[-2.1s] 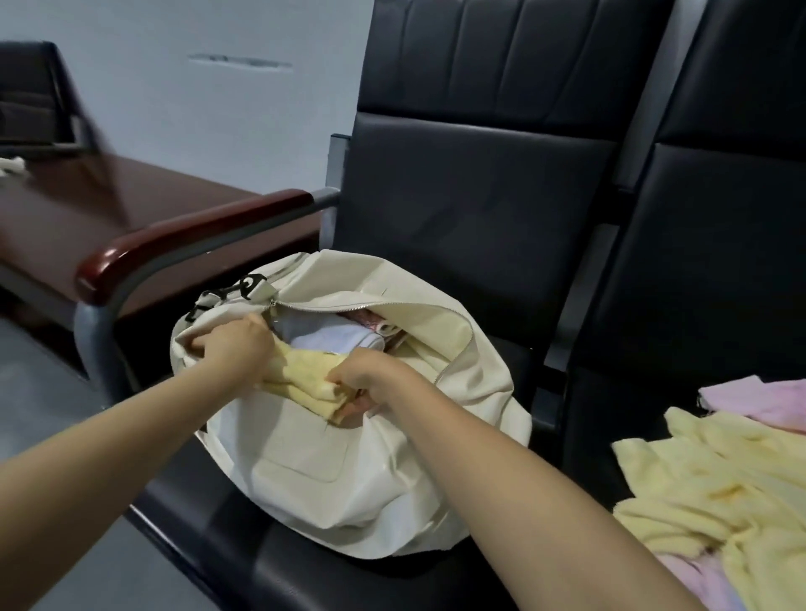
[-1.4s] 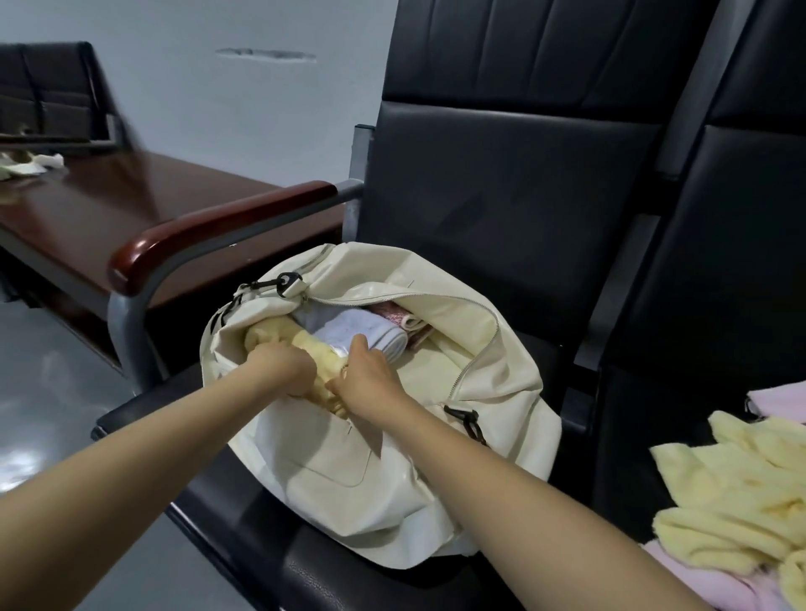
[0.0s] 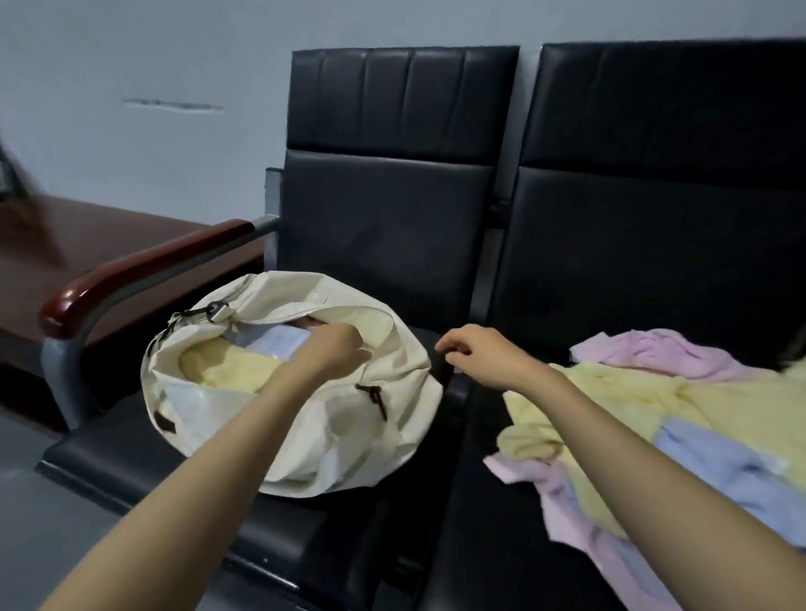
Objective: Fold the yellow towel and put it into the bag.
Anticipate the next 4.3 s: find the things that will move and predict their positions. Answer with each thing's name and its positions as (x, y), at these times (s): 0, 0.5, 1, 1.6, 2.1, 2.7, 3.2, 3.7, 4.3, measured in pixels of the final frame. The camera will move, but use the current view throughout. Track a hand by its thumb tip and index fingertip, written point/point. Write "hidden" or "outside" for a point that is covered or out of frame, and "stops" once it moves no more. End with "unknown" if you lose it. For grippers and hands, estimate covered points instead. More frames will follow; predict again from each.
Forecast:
yellow towel: (592, 422) (592, 422) (582, 429) (617, 480) (624, 490) (651, 482) (635, 502) (610, 462) (624, 482)
left hand: (366, 348)/(356, 353) (675, 452)/(657, 425) (617, 434)/(612, 458) (664, 467)/(647, 430) (697, 448)/(666, 451) (679, 422)/(638, 431) (736, 452)/(734, 439) (593, 366)/(600, 366) (725, 430)/(727, 448)
right hand: (449, 354)/(433, 349) outside/(791, 425) (695, 458)/(676, 426) (783, 500)/(750, 484) (735, 460)/(750, 473) (801, 426)/(780, 438) (719, 451)/(710, 429) (749, 474)/(762, 470) (752, 465)/(750, 484)

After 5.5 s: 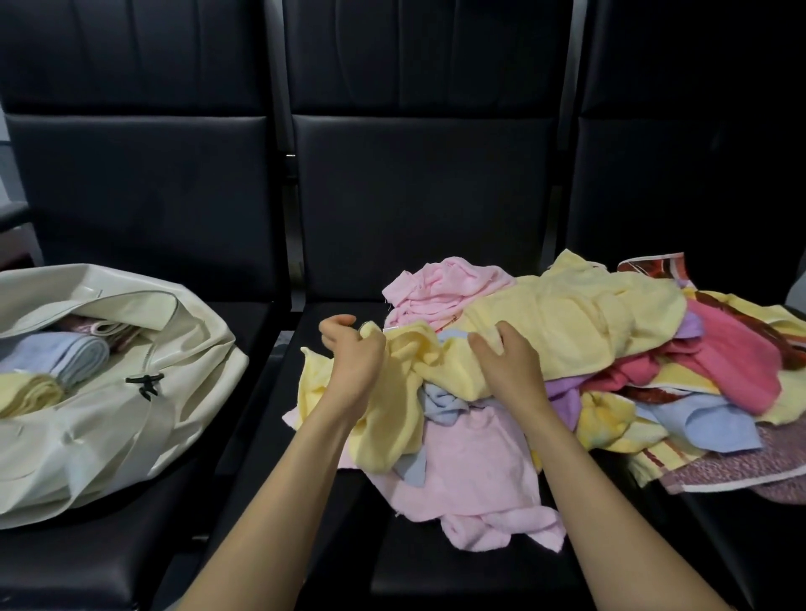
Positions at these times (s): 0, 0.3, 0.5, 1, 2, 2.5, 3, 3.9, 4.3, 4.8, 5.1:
yellow towel: (393, 384) (377, 395) (376, 395) (373, 396) (371, 381) (404, 366) (413, 296) (472, 273) (455, 174) (433, 315) (429, 427)
left hand: (371, 330)/(354, 317) (444, 348)/(429, 352) (430, 339)/(436, 347) (428, 336)/(427, 344) (445, 334)/(452, 335) (337, 280)/(344, 276) (254, 141)/(267, 136) (280, 69)/(280, 68) outside/(256, 11) (255, 258)/(261, 258) (301, 388)/(308, 397)
right hand: (473, 333)/(489, 351) (436, 349)/(432, 357) (432, 350)/(425, 346) (430, 361)/(420, 349) (514, 344)/(504, 334) (491, 350)/(525, 349) (560, 285)/(627, 280) (720, 32)/(738, 40) (704, 0)/outside (629, 225)/(625, 218) (565, 377)/(556, 365)

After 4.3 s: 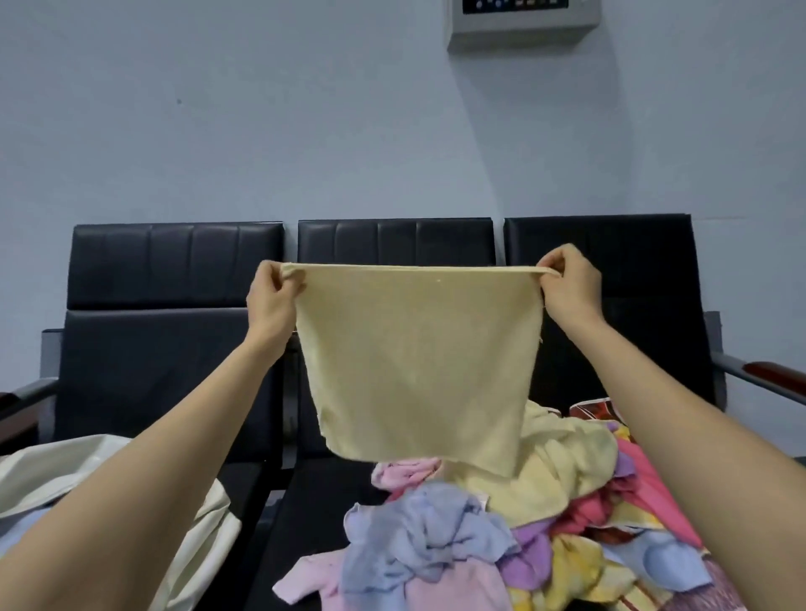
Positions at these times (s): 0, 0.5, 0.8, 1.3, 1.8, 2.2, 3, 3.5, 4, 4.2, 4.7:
yellow towel: (418, 363) (409, 470) (415, 583) (414, 533) (424, 555) (419, 553) (420, 534) (415, 552) (415, 552) (418, 539) (430, 526)
left hand: (295, 271)/(294, 278) (275, 431)/(280, 431) (296, 549)/(301, 559) (301, 471)/(303, 478) (342, 521)/(325, 513) (335, 525)/(321, 527) (340, 531)/(334, 529) (329, 512)/(315, 519) (335, 528)/(327, 538) (348, 539)/(338, 539) (456, 457)/(436, 449)
right hand: (545, 270)/(539, 267) (534, 396)/(530, 392) (526, 519)/(519, 508) (501, 448)/(500, 447) (489, 483)/(508, 472) (489, 504)/(486, 494) (490, 444)/(486, 428) (492, 460)/(499, 478) (493, 461)/(495, 470) (487, 451)/(484, 449) (471, 432)/(466, 428)

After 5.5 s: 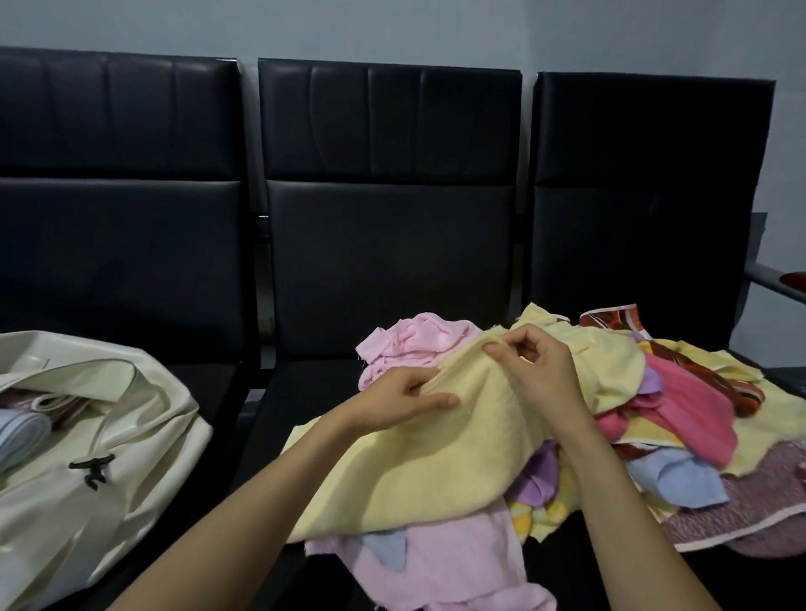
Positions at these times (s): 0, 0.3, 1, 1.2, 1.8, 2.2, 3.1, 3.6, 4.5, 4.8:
yellow towel: (428, 454) (414, 442) (410, 470) (411, 513) (393, 519) (447, 516) (482, 517) (490, 506) (472, 427) (424, 470)
left hand: (458, 398)/(425, 408) (347, 414)/(326, 422) (221, 409)/(197, 409) (288, 452)/(273, 432) (288, 458)/(281, 452) (401, 397)/(385, 389) (446, 479)/(428, 470) (466, 472)/(434, 487) (453, 364)/(439, 366) (379, 395)/(369, 363)
right hand: (487, 344)/(496, 349) (519, 328)/(527, 334) (615, 301)/(620, 311) (548, 384)/(551, 382) (466, 481)/(461, 478) (492, 467)/(485, 454) (520, 471)/(529, 466) (526, 469)/(549, 448) (540, 401)/(489, 408) (470, 443)/(468, 403)

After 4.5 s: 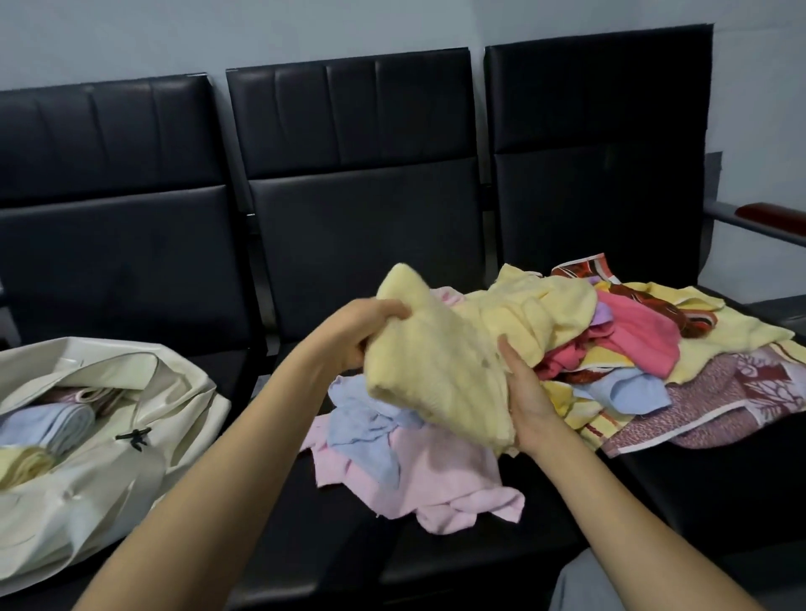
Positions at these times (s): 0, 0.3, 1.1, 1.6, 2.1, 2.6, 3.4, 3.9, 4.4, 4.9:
yellow towel: (438, 363) (405, 404) (252, 364) (143, 385) (71, 378) (103, 417) (141, 409) (143, 386) (157, 375) (139, 379)
left hand: (415, 312)/(408, 318) (361, 349)/(351, 325) (211, 395)/(213, 357) (89, 402)/(91, 366) outside (59, 415)/(34, 424) (86, 402)/(84, 396) (101, 383)/(76, 393) (128, 390)/(117, 382) (163, 380)/(173, 378)
right hand: (491, 334)/(453, 348) (440, 378)/(435, 346) (301, 370)/(300, 337) (191, 381)/(191, 352) (86, 358)/(126, 354) (129, 388)/(169, 362) (179, 381)/(183, 372) (154, 359)/(176, 343) (193, 354)/(183, 342) (183, 367)/(183, 370)

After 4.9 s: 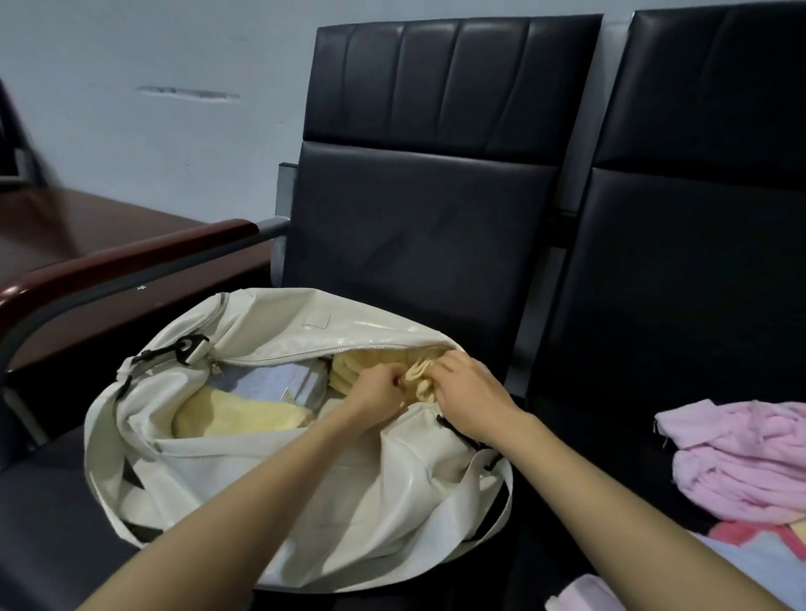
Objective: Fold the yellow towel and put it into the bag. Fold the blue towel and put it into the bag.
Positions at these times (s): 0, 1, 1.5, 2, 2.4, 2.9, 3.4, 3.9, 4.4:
yellow towel: (384, 373) (396, 385) stops
light blue towel: (762, 564) (762, 564) (762, 564) (723, 588) outside outside outside (743, 573) outside
cream duffel bag: (302, 441) (310, 423) stops
left hand: (407, 386)/(415, 388) (375, 364)/(387, 362) outside outside outside outside outside (760, 595)/(754, 585) outside
right hand: (436, 383)/(429, 383) (500, 392)/(486, 370) outside outside outside outside outside outside outside

